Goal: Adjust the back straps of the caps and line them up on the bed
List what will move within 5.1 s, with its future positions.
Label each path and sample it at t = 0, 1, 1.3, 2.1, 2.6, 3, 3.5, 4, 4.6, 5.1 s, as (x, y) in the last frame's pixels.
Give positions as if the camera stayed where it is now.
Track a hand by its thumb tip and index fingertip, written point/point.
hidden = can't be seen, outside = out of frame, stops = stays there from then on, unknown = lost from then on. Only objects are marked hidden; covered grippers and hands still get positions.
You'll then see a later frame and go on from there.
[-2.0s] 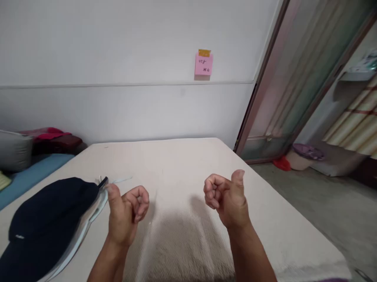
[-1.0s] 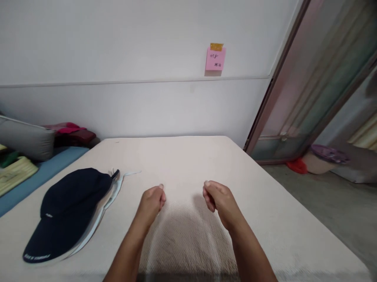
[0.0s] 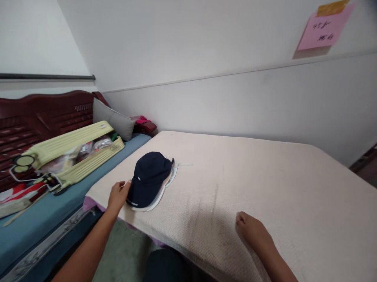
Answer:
navy blue baseball cap: (150, 177) (157, 164) (208, 191) (238, 248) (240, 263) (238, 265) (239, 271) (240, 271) (238, 273) (238, 274)
left hand: (132, 181)/(128, 184) (138, 168)/(142, 165) (187, 190)/(190, 185) (223, 204)/(226, 208) (244, 222)/(247, 225) (245, 221)/(250, 223) (247, 224)/(251, 233) (242, 222)/(244, 225) (241, 222)/(242, 222) (241, 223)/(241, 225)
right hand: (241, 222)/(242, 227) (239, 219)/(239, 225) (252, 201)/(233, 203) (294, 255)/(265, 240) (281, 223)/(273, 223) (275, 217)/(268, 219) (245, 219)/(248, 225) (263, 218)/(260, 220) (256, 224)/(259, 232) (253, 228)/(256, 237)

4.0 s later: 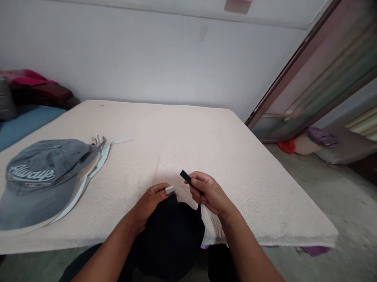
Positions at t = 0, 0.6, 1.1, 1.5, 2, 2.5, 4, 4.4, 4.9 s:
navy blue baseball cap: (172, 237) (170, 238) (170, 240) (171, 241) stops
left hand: (173, 190)/(176, 192) (172, 190)/(175, 189) (173, 191)/(174, 193) (174, 194)/(176, 197) (176, 197)/(177, 200) (176, 198)/(176, 198) (176, 197)/(178, 197) (177, 198)/(179, 201) (178, 197)/(183, 196)
right hand: (191, 180)/(189, 182) (185, 187)/(188, 194) (183, 192)/(185, 199) (185, 193)/(184, 199) (184, 197)/(186, 202) (184, 197)/(187, 204) (183, 192)/(187, 197) (183, 196)/(187, 199) (183, 193)/(181, 193)

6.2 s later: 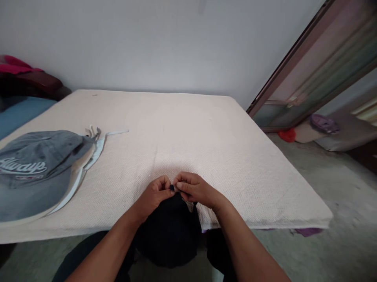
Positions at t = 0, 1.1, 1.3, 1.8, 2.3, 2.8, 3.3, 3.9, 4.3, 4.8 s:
left hand: (177, 192)/(166, 190) (166, 191)/(166, 192) (163, 192)/(164, 192) (171, 191)/(166, 196) (169, 195)/(165, 198) (172, 195)/(162, 197) (170, 187)/(172, 193) (175, 197)/(170, 191) (174, 197)/(177, 204) (169, 193)/(171, 193)
right hand: (175, 184)/(176, 189) (177, 194)/(177, 191) (175, 194)/(176, 190) (174, 196)/(175, 192) (174, 197)/(173, 193) (175, 197)/(175, 193) (176, 202)/(175, 197) (173, 202)/(171, 195) (175, 202)/(170, 195) (183, 185)/(181, 182)

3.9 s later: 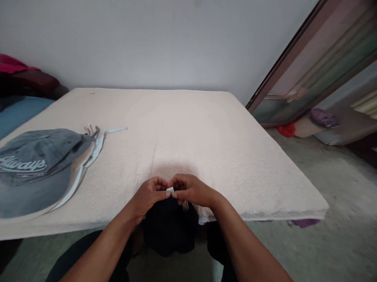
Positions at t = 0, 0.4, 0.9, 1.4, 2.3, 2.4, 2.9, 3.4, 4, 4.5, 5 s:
navy blue baseball cap: (170, 226) (171, 228) (174, 225) (181, 209) (170, 165) (173, 163) (179, 158) (217, 142) (245, 119) stops
left hand: (173, 191)/(169, 185) (173, 191)/(176, 198) (167, 188)/(169, 187) (148, 166)/(162, 177) (139, 152)/(144, 142) (142, 152)/(147, 141) (151, 150)/(152, 140) (166, 154)/(172, 151) (168, 158)/(171, 156) (146, 159)/(144, 157) (81, 174)/(74, 175)
right hand: (172, 196)/(170, 189) (173, 195)/(169, 190) (181, 179)/(180, 176) (199, 166)/(197, 167) (216, 184)/(210, 175) (218, 180)/(214, 173) (221, 177)/(212, 167) (242, 158)/(240, 156) (265, 131)/(261, 131) (247, 151)/(253, 149) unknown

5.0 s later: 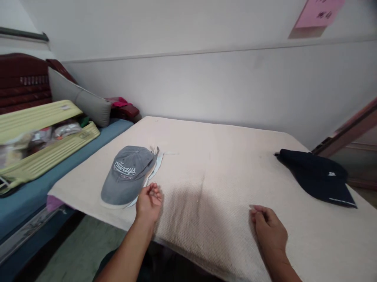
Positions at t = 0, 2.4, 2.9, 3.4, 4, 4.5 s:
gray cap with 'Always' lettering: (127, 172) (211, 231) (220, 252) (220, 249) (227, 263) (226, 264)
left hand: (154, 186)/(152, 185) (196, 196)/(202, 190) (221, 220)/(223, 215) (212, 203)/(216, 199) (231, 212)/(231, 211) (230, 214)/(230, 216)

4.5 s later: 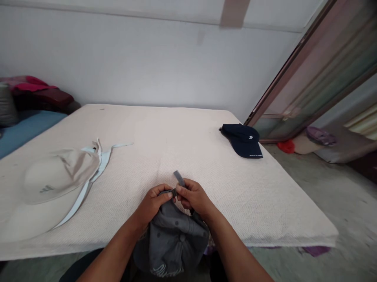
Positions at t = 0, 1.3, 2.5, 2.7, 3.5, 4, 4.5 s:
left hand: (174, 193)/(176, 194) (166, 189)/(167, 188) (171, 194)/(169, 198) (172, 196)/(169, 198) (175, 202)/(173, 203) (172, 202)/(173, 203) (170, 205)/(172, 201)
right hand: (176, 187)/(178, 191) (174, 189)/(172, 195) (174, 196)/(175, 202) (173, 195)/(172, 195) (175, 199)/(176, 196) (181, 190)/(182, 187) (177, 199)/(175, 195)

